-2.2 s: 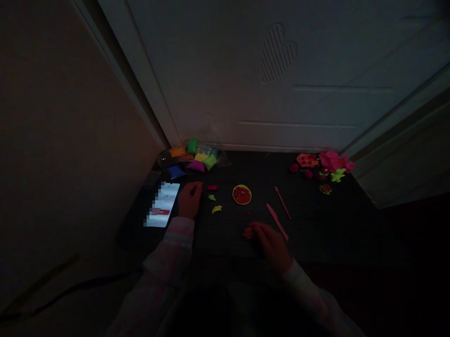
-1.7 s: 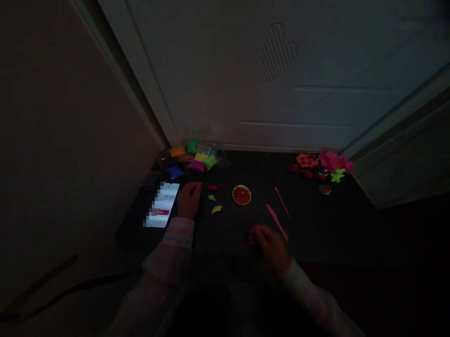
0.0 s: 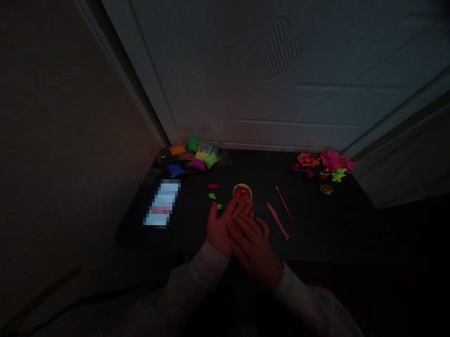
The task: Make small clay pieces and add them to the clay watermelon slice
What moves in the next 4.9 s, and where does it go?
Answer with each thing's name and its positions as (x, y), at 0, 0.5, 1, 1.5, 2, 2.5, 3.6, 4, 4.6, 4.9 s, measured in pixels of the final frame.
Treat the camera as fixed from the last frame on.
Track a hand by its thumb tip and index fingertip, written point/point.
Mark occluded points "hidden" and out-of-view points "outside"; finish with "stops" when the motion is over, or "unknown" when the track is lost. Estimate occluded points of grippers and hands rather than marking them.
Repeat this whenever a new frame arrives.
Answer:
left hand: (217, 201)/(238, 193) (210, 199)/(230, 191) (211, 198)/(232, 190) (210, 197)/(232, 190) (208, 198)/(229, 190) (207, 198)/(230, 193) (188, 202)/(203, 202) stops
right hand: (234, 244)/(226, 225) (231, 257)/(224, 234) (230, 261)/(223, 236) (229, 255)/(223, 230) (227, 260)/(221, 236) (237, 237)/(234, 234) (246, 251)/(241, 236) (243, 251)/(239, 236) (241, 257)/(236, 238) (240, 258)/(236, 237)

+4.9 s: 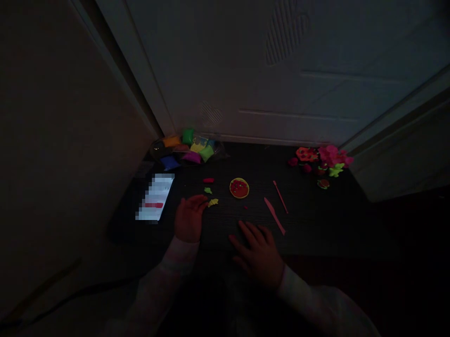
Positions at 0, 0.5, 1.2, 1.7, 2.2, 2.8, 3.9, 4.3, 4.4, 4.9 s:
right hand: (237, 252)/(233, 232) (235, 251)/(233, 230) (235, 248)/(234, 226) (234, 249)/(232, 227) (234, 248)/(232, 225) (235, 245)/(235, 223) stops

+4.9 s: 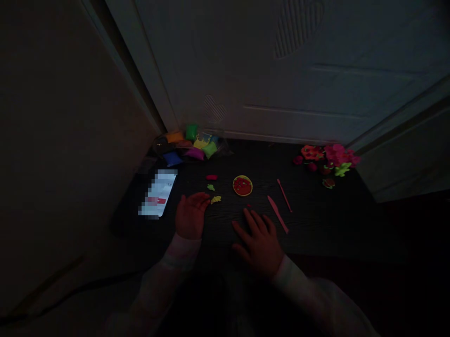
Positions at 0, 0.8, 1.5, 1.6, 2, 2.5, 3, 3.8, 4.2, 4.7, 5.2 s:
right hand: (237, 241)/(236, 219) (253, 225)/(252, 210) (247, 229)/(245, 212) (244, 232)/(242, 214) (240, 234)/(239, 215) (239, 235)/(238, 216) (239, 236)/(238, 216) (239, 239)/(235, 218) (246, 230)/(243, 210) (241, 234)/(238, 213) (241, 238)/(235, 216)

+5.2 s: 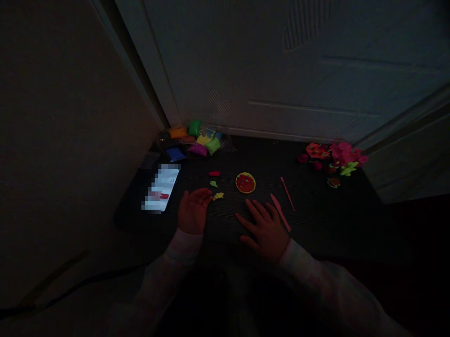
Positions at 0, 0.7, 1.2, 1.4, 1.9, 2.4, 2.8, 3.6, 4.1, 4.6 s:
pink plastic clay knife: (281, 213) (281, 213) (281, 213) (281, 213) (281, 213) (281, 206) hidden (253, 212) (250, 214) (248, 213)
left hand: (186, 189)/(202, 190) (187, 189)/(202, 190) (187, 189)/(203, 190) (187, 189)/(203, 190) (240, 213)/(245, 207) (243, 212)/(245, 213) (240, 216)/(242, 214) (232, 213)/(236, 209) (240, 222)/(245, 215) (241, 224)/(246, 217)
right hand: (243, 234)/(238, 212) (243, 231)/(239, 209) (243, 233)/(238, 211) (247, 229)/(243, 207) (281, 217)/(281, 214) (288, 213)/(285, 215) (292, 226)/(288, 232) (258, 218)/(253, 214) (256, 220)/(250, 213) (255, 227)/(246, 217)

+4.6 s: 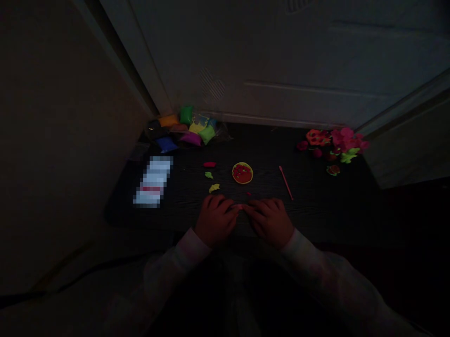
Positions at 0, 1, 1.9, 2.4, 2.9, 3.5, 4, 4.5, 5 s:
pink plastic clay knife: (243, 207) (243, 209) (249, 219) (244, 207) (249, 202) (266, 206) (250, 211) (263, 203) (254, 211)
small red clay piece: hidden hidden (241, 211) (239, 205) (237, 201) (240, 214) (239, 213) (239, 213) hidden
left hand: (237, 215)/(242, 208) (227, 209)/(231, 199) (237, 206)/(241, 208) (243, 208)/(243, 205) (238, 208)/(240, 207) (235, 214)/(232, 218) (235, 211)/(237, 208) (240, 219)/(238, 212) (235, 215)/(237, 207)
right hand: (252, 218)/(242, 208) (253, 210)/(249, 207) (255, 217)/(249, 220) (255, 219)/(243, 201) (256, 211)/(247, 197) (268, 213)/(260, 203) (257, 212)/(248, 208) (268, 207)/(261, 201) (259, 214)/(253, 209)

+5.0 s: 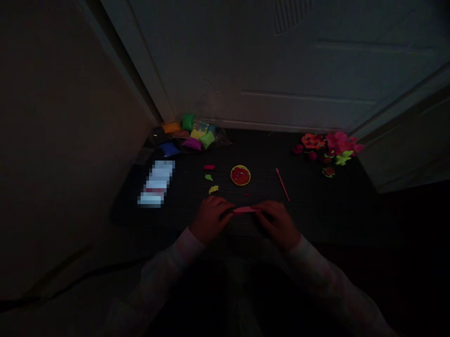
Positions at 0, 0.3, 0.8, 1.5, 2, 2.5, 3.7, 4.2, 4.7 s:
pink plastic clay knife: (250, 210) (245, 212) (242, 213) (242, 214) (247, 212) (249, 210) (273, 204) stops
small red clay piece: hidden hidden hidden hidden (240, 210) (239, 208) (247, 219) (243, 218) (242, 218)
left hand: (233, 215)/(235, 208) (232, 218)/(238, 214) (234, 220)/(240, 215) (232, 220)/(238, 210) (234, 212)/(236, 204) (237, 215)/(240, 213) (242, 224)/(242, 207) stops
right hand: (257, 214)/(251, 210) (251, 216)/(245, 212) (252, 219)/(242, 212) (256, 216)/(244, 211) (254, 214)/(245, 210) (259, 212)/(253, 208) (253, 222)/(249, 223) (246, 222)/(243, 222) (245, 221)/(242, 220)

